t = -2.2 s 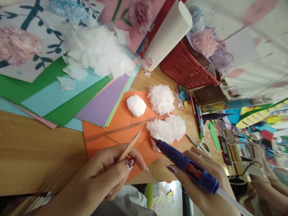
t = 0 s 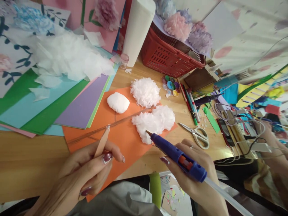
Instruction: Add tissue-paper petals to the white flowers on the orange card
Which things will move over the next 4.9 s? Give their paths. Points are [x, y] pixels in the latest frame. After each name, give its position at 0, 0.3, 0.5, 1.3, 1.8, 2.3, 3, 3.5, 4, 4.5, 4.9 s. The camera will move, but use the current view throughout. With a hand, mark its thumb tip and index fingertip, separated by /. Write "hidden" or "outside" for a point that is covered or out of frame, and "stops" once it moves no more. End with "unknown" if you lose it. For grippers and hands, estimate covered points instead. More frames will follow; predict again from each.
blue hot glue gun: [180, 158] [176, 158] [171, 157] [174, 160] [182, 160] [176, 158] [179, 162] [178, 158] [179, 160] [171, 163] [171, 165]
pointed wooden craft stick: [97, 156] [96, 157] [96, 157] [96, 157] [96, 157] [96, 157] [95, 157] [95, 157] [96, 157] [91, 154] [89, 151]
left hand: [115, 153]/[116, 160] [114, 153]/[115, 162] [112, 153]/[114, 161] [117, 156]/[116, 163] [116, 156]/[117, 163] [114, 157]/[117, 162] [113, 154]/[116, 160] [114, 155]/[116, 162] [117, 154]/[116, 161] [109, 149]/[112, 157] [107, 148]/[111, 156]
right hand: [162, 155]/[174, 165] [158, 156]/[174, 167] [156, 154]/[169, 164] [157, 157]/[171, 169] [162, 157]/[173, 165] [161, 156]/[174, 167] [163, 158]/[175, 169] [163, 155]/[177, 168] [164, 157]/[178, 170] [157, 160]/[170, 169] [157, 162]/[167, 170]

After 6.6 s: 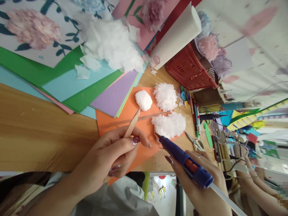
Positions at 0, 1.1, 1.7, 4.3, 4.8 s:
blue hot glue gun: [186, 161] [193, 160] [187, 175] [272, 170] [272, 170]
left hand: [139, 139]/[145, 147] [139, 137]/[145, 144] [139, 137]/[141, 143] [178, 146]/[169, 138] [131, 64]/[127, 67]
right hand: [170, 158]/[175, 164] [172, 156]/[181, 166] [172, 166]/[176, 169] unknown

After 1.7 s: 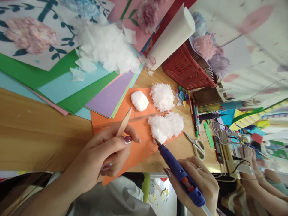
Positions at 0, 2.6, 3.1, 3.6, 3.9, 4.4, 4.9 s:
blue hot glue gun: [182, 176] [274, 173] stops
pointed wooden craft stick: [117, 138] hidden hidden hidden [200, 166] [191, 164] [189, 163]
small white tissue square: hidden hidden hidden [160, 118] [168, 148] [163, 150] [165, 155]
left hand: [132, 137]/[134, 143] [172, 145]/[165, 138] [126, 66]/[122, 69] [166, 114]/[151, 102] [170, 148]/[167, 133] [164, 144]/[162, 129] [167, 148]/[165, 135]

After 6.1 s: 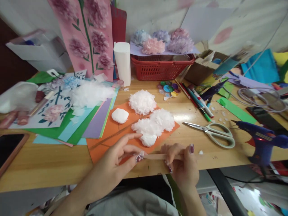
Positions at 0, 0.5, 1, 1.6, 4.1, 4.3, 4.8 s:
pointed wooden craft stick: [173, 157] [193, 152] [193, 156] [182, 150] hidden [183, 146] [174, 135]
small white tissue square: [141, 155] [140, 139] [150, 133] hidden hidden hidden hidden
small white tissue square: hidden hidden hidden hidden [122, 136] [128, 146] [127, 154]
left hand: [139, 152]/[140, 137] [136, 137]/[138, 123] [145, 127]/[157, 112] [149, 126]/[160, 113] [125, 133]/[115, 126] [130, 142]/[122, 131] [129, 149]/[122, 142]
right hand: [190, 145]/[168, 166] [208, 144]/[179, 152] [203, 147]/[176, 154] [186, 143]/[165, 149] unknown

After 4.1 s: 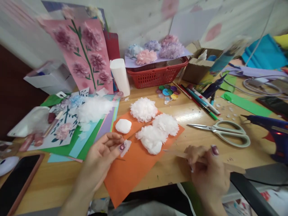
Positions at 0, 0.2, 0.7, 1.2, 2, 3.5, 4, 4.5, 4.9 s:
pointed wooden craft stick: hidden [188, 152] [177, 141] [191, 143] [181, 160] [180, 167] [181, 168] [178, 166] [183, 167]
small white tissue square: [126, 148] [133, 158] [133, 165] [134, 166] [149, 164] [149, 169] [150, 170] [148, 166] [149, 167]
left hand: [128, 145]/[119, 138] [134, 153]/[125, 143] [134, 161]/[127, 154] [136, 162]/[129, 150] [148, 165]/[143, 146] [146, 160]/[147, 159] [148, 167]/[149, 165] [145, 165]/[147, 155] [149, 169]/[147, 155]

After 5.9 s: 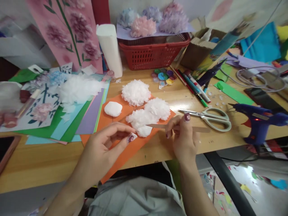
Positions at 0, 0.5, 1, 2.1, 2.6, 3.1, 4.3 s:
pointed wooden craft stick: [178, 128] [174, 124] [185, 132] [188, 134] [186, 133] [187, 132] [167, 139]
small white tissue square: [134, 136] [143, 125] hidden hidden hidden hidden hidden
small white tissue square: hidden hidden hidden hidden hidden [79, 96] [96, 126]
left hand: [133, 135]/[133, 132] [142, 121]/[145, 107] [143, 118]/[154, 104] [72, 110]/[76, 106] [77, 96]/[81, 93] [73, 93]/[73, 97] [93, 123]/[93, 127]
right hand: [187, 112]/[168, 133] [179, 112]/[162, 128] [190, 117]/[172, 136] [195, 119]/[179, 139] [188, 116]/[183, 137] [187, 118]/[183, 137] [170, 127]/[159, 147]

